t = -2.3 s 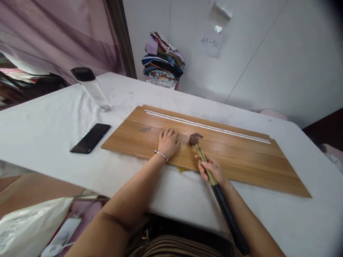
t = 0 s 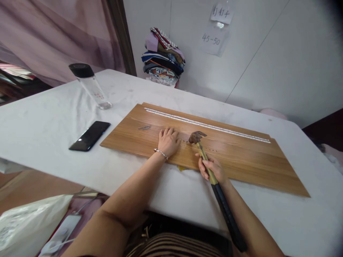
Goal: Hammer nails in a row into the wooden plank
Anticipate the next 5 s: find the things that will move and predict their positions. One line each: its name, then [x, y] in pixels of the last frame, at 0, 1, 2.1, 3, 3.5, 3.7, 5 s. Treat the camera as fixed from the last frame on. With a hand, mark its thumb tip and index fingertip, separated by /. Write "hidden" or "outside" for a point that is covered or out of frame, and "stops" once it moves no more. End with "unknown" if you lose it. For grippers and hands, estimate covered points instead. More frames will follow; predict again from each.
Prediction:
claw hammer with yellow and black handle: [215, 186] [215, 185] [216, 186] [213, 180] stops
left hand: [179, 139]/[180, 135] [179, 139]/[179, 134] [179, 139]/[179, 135] [178, 135]/[175, 132] [178, 134]/[175, 132] stops

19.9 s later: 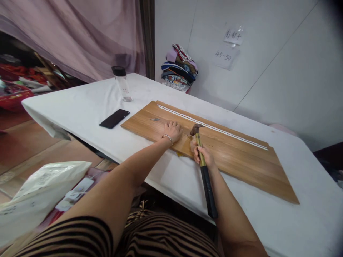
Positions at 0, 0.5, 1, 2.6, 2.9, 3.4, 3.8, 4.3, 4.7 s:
claw hammer with yellow and black handle: [204, 168] [204, 168] [204, 168] [187, 156] [187, 164] [197, 173] [200, 172] stops
left hand: [181, 129]/[180, 129] [182, 129]/[180, 129] [182, 130]/[180, 129] [206, 128]/[202, 139] [207, 135]/[200, 145] [205, 137]/[201, 149] stops
right hand: [196, 147]/[194, 144] [196, 147]/[193, 144] [196, 147]/[194, 145] [208, 150]/[206, 151] [229, 148]/[229, 147] stops

